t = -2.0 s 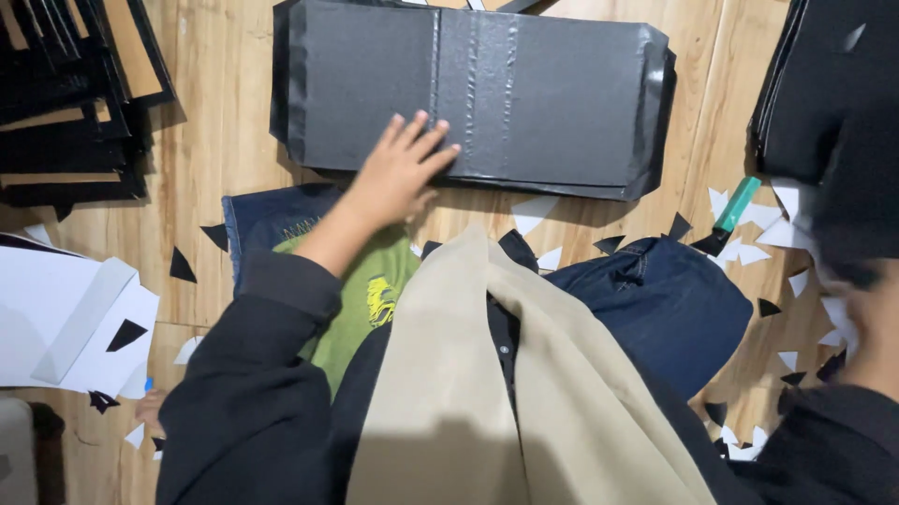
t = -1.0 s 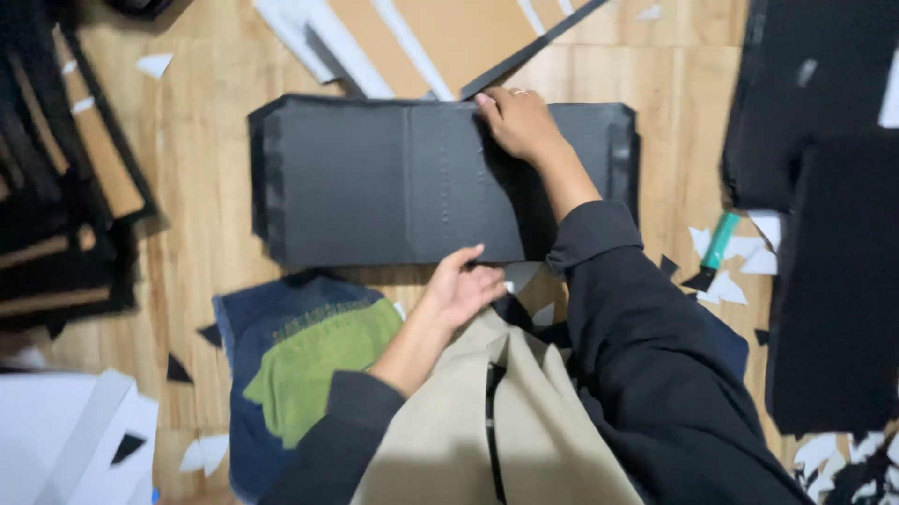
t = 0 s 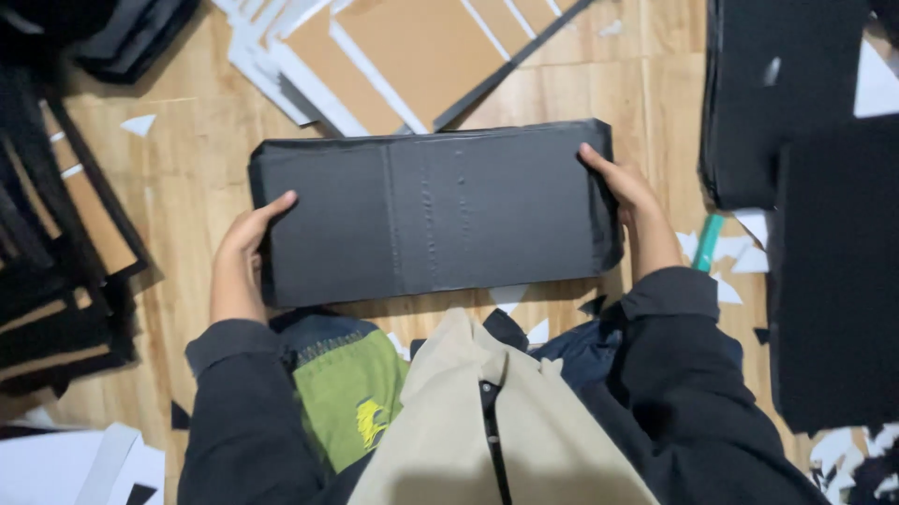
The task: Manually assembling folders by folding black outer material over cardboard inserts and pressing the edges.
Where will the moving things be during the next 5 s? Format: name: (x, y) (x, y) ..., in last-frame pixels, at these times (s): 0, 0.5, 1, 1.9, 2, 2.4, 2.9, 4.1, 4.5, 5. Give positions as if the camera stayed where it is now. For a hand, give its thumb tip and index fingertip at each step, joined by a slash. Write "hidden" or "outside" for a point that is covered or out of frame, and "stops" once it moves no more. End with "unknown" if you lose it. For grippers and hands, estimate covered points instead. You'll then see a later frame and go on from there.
stack of black folder covers: (435, 213) (430, 215) (441, 221) (446, 236) (447, 228) (451, 219) (438, 212) (440, 204) (438, 202) (435, 198)
left hand: (314, 192)/(276, 210) (299, 204)/(278, 207) (308, 220)/(287, 199) (269, 270)/(230, 202) (269, 273)/(230, 198) (403, 314)/(382, 178) (450, 283)/(432, 169) (423, 220)/(412, 201) (420, 206)/(411, 208) (410, 210)/(409, 202)
right hand: (570, 147)/(591, 165) (574, 156)/(583, 153) (579, 195)/(588, 164) (627, 238)/(654, 171) (626, 240)/(661, 168) (613, 238)/(697, 150) (501, 261)/(528, 209) (524, 240)/(521, 191) (525, 239)/(511, 210) (447, 270)/(464, 220)

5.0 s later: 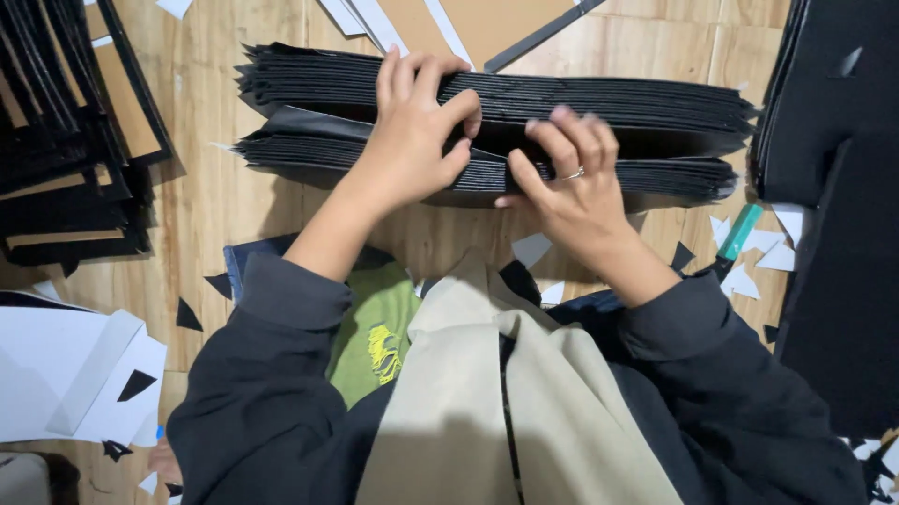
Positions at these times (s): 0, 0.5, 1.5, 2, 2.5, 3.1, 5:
stack of black folder covers: (492, 129) (492, 142) (492, 165) (498, 162) (506, 168) (496, 169) outside
left hand: (461, 139)/(464, 129) (404, 148)/(371, 147) (399, 198)/(392, 108) (394, 199)/(397, 98) (314, 196)/(292, 119) (300, 194)/(270, 116) outside
right hand: (491, 205)/(516, 158) (487, 198)/(528, 159) (579, 204)/(610, 135) (587, 190)/(621, 127) (678, 213)/(715, 142) (648, 202)/(671, 164) outside/(896, 218)

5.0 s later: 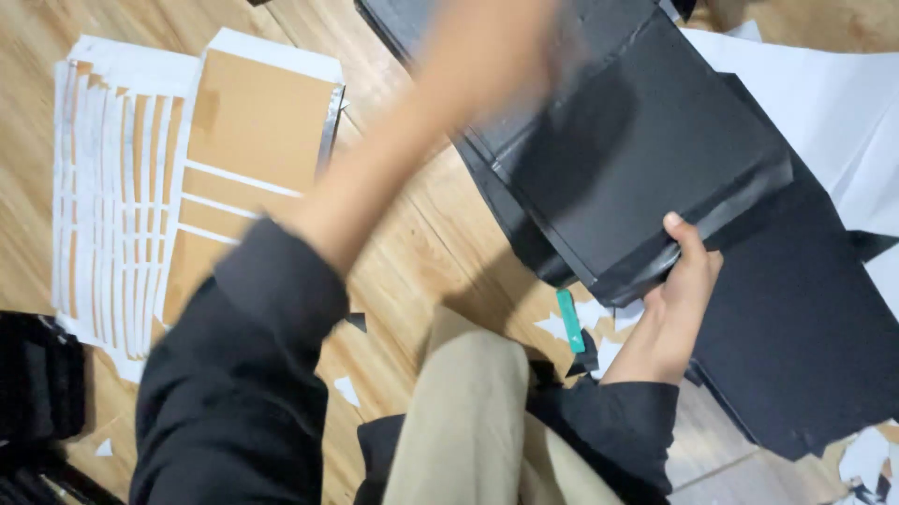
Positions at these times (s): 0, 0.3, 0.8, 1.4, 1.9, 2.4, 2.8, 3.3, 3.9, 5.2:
stack of black folder covers: (597, 119) (555, 133) (565, 228) outside stops
black folder cover with cardboard inserts: (246, 203) (246, 203) (246, 203) (246, 203) (246, 203) (264, 216) (255, 329) (269, 401) (299, 378) (286, 378)
left hand: (578, 112)/(622, 61) (540, 444)/(553, 426) outside outside (255, 398)/(251, 384) (272, 318)/(262, 303) (173, 423)/(173, 424) (240, 503)/(222, 499) (249, 493)/(226, 485) (246, 498)/(223, 487)
right hand: (670, 211)/(684, 207) (644, 226)/(652, 213) (697, 265)/(743, 269) (437, 358)/(422, 372) (333, 447)/(336, 433) (331, 440)/(336, 435) (357, 374)/(347, 360) (402, 406)/(434, 391) (427, 390)/(434, 371) (437, 385)/(433, 367)

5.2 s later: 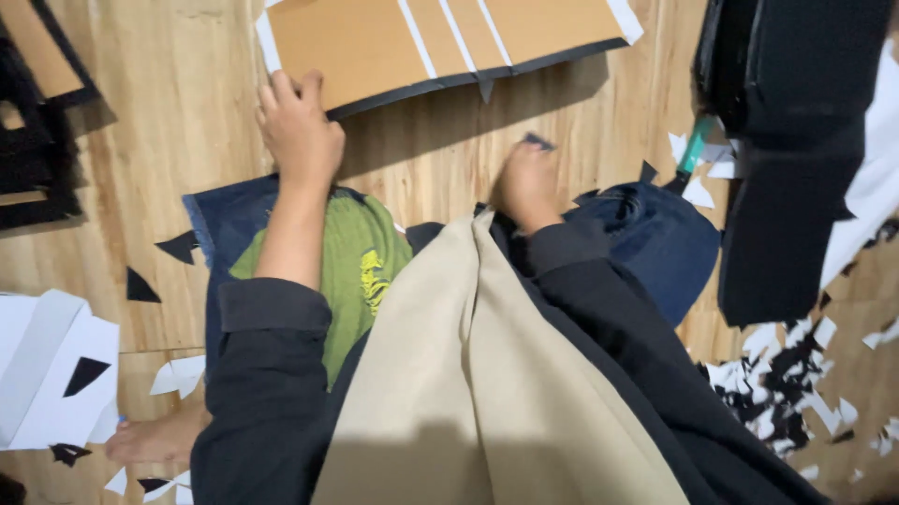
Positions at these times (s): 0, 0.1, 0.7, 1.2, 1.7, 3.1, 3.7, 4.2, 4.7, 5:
black folder cover with cardboard inserts: (452, 35) (457, 43) (458, 46) (475, 40) (469, 22) (458, 20) (492, 113) outside outside (480, 23)
black paper scrap: (537, 142) (537, 159) (578, 144) (537, 141) (515, 151) outside stops
left hand: (318, 122)/(316, 82) (311, 123)/(314, 83) (299, 130)/(305, 87) (302, 131)/(309, 82) (315, 126)/(313, 80) (287, 109)/(306, 62) (310, 170)/(369, 144) (360, 6)/outside (356, 11)/outside (358, 32)/outside
right hand: (515, 177)/(526, 158) (513, 193)/(523, 181) (552, 169)/(555, 157) (514, 171)/(523, 154) (489, 176)/(492, 164) (540, 95)/(544, 45) (584, 171)/(553, 140) (595, 14)/outside (573, 12)/outside (569, 34)/outside

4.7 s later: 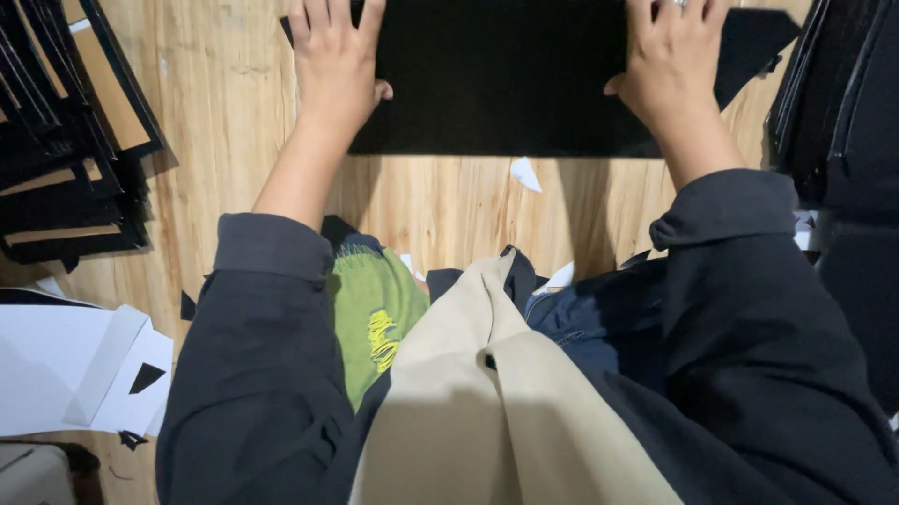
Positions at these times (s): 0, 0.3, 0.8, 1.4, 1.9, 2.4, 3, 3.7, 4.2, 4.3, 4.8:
black folder cover with cardboard inserts: (513, 73) (511, 93) (511, 126) (498, 121) (497, 124) (504, 148) stops
black folder cover with cardboard inserts: (449, 16) (449, 16) (449, 16) (449, 16) (449, 16) (449, 16) outside outside (520, 110) (507, 144) (508, 234)
left hand: (384, 83)/outside (386, 100)/outside (400, 128)/(400, 30) (494, 136)/(479, 94) (456, 136)/(446, 95) (399, 44)/(357, 31) (463, 5)/outside outside (430, 157)/(456, 145) (422, 183)/(432, 171) (431, 235)/(424, 229)
right hand: (613, 80)/outside (609, 100)/outside (588, 125)/(596, 42) (503, 135)/(505, 107) (613, 126)/(653, 109) (574, 121)/(623, 94) (588, 112)/(624, 92) (599, 120)/(624, 98) (601, 142)/(561, 102) (582, 181)/(553, 162) (618, 242)/(571, 233)

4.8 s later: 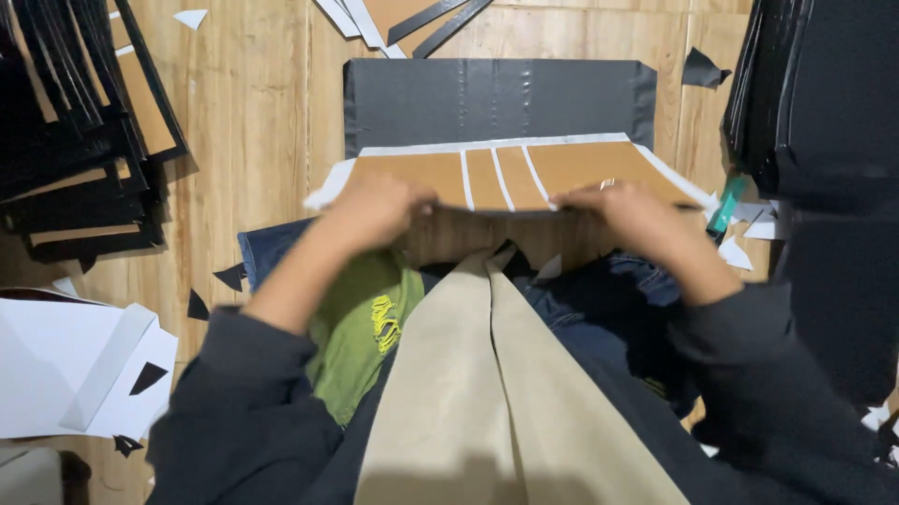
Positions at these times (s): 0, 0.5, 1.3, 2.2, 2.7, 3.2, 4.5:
black folder cover with cardboard inserts: (499, 177) (507, 71) (497, 95) (503, 95) (497, 108) (494, 119) (494, 128)
black folder cover with cardboard inserts: (405, 14) (405, 14) (405, 14) (405, 14) (405, 14) (405, 14) outside
left hand: (431, 210)/(425, 208) (399, 56)/(416, 3) (421, 107)/(437, 31) (492, 131)/(489, 93) (509, 201)/(520, 165) (502, 187)/(508, 184) (425, 11)/outside
right hand: (599, 209)/(558, 206) (595, 85)/(580, 4) (565, 115)/(553, 44) (530, 123)/(547, 97) (553, 106)/(571, 63) (506, 108)/(503, 58) (510, 134)/(523, 98)

